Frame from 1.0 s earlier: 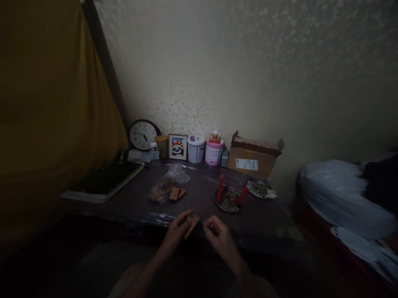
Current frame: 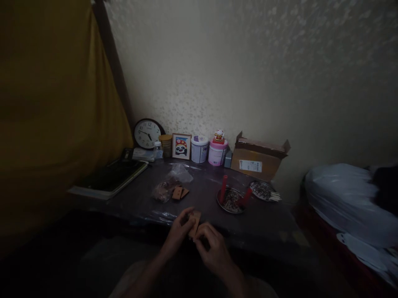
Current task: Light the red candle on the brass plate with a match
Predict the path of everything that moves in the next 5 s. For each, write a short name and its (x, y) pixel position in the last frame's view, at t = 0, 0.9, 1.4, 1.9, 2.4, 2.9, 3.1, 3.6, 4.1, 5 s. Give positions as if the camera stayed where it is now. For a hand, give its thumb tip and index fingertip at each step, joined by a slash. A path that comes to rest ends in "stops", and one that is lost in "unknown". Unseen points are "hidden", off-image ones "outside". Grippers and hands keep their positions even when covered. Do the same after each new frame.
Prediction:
small brown matchbox: (194, 224) (195, 225) (197, 222) (199, 221) (201, 221) stops
left hand: (196, 217)/(195, 209) (195, 217)/(194, 212) (196, 218)/(197, 215) (201, 226)/(201, 215) (199, 224)/(201, 216) stops
right hand: (198, 237)/(196, 242) (205, 232)/(203, 236) (208, 226)/(208, 229) (209, 224)/(211, 226) (214, 219)/(218, 222) (219, 214)/(217, 211) (220, 214)/(216, 211) (216, 217)/(211, 216) stops

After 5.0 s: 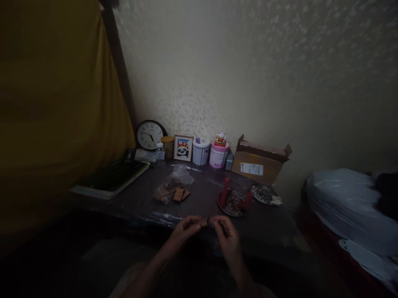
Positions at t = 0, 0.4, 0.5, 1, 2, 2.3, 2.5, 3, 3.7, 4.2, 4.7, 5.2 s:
small brown matchbox: (203, 222) (203, 221) (204, 221) (203, 219) (204, 219) (204, 219) (205, 218) (203, 218) (212, 223) (199, 217) (196, 218) (194, 215)
wooden matchstick: (210, 220) (210, 220) (211, 219) (211, 219) (213, 214) (215, 216) (224, 215) (229, 211) (222, 215) (227, 210) (231, 211) (233, 210)
left hand: (200, 225)/(201, 220) (200, 225)/(201, 219) (200, 225)/(201, 219) (198, 223)/(200, 217) (201, 219)/(203, 216) (202, 220)/(204, 217) (203, 219)/(204, 217) (201, 220)/(202, 216) (207, 221)/(207, 215) (198, 214)/(197, 211) (196, 217)/(196, 214) (191, 215)/(193, 213)
right hand: (214, 222)/(212, 222) (215, 222)/(213, 222) (215, 222)/(213, 222) (215, 221)/(212, 220) (221, 219)/(218, 217) (222, 221)/(217, 218) (225, 221)/(221, 217) (233, 212)/(231, 211) (228, 216)/(223, 213) (234, 211)/(232, 213) (236, 213)/(234, 213) (239, 214)/(236, 213)

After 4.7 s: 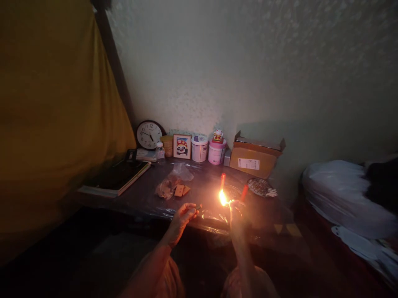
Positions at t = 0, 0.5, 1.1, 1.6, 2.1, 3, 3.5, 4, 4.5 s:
wooden matchstick: (228, 203) (230, 202) (230, 201) (229, 200) (229, 195) (230, 175) stops
right hand: (232, 204)/(231, 205) (234, 205)/(233, 204) (237, 202)/(234, 202) (235, 202)/(234, 202) (235, 198)/(235, 199) (235, 176)/(234, 178) stops

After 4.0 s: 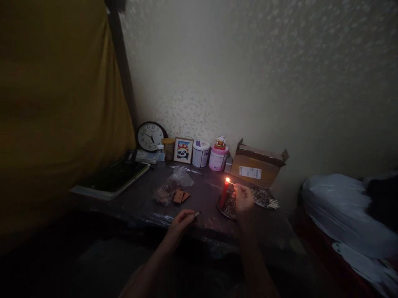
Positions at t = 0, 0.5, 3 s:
wooden matchstick: (232, 183) (233, 183) (290, 207)
right hand: (237, 185)/(236, 186) (238, 185)/(237, 186) (303, 208)/(300, 210)

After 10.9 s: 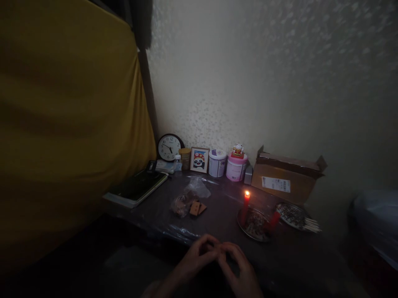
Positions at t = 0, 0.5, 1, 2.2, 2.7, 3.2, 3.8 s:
left hand: (219, 254)/(219, 245) (217, 252)/(218, 245) (218, 252)/(219, 246) (213, 245)/(215, 240) (212, 240)/(220, 253) (212, 243)/(223, 247) (211, 245)/(224, 245)
right hand: (221, 255)/(219, 251) (221, 255)/(218, 252) (220, 256)/(218, 252) (221, 258)/(220, 250) (218, 264)/(218, 249) stops

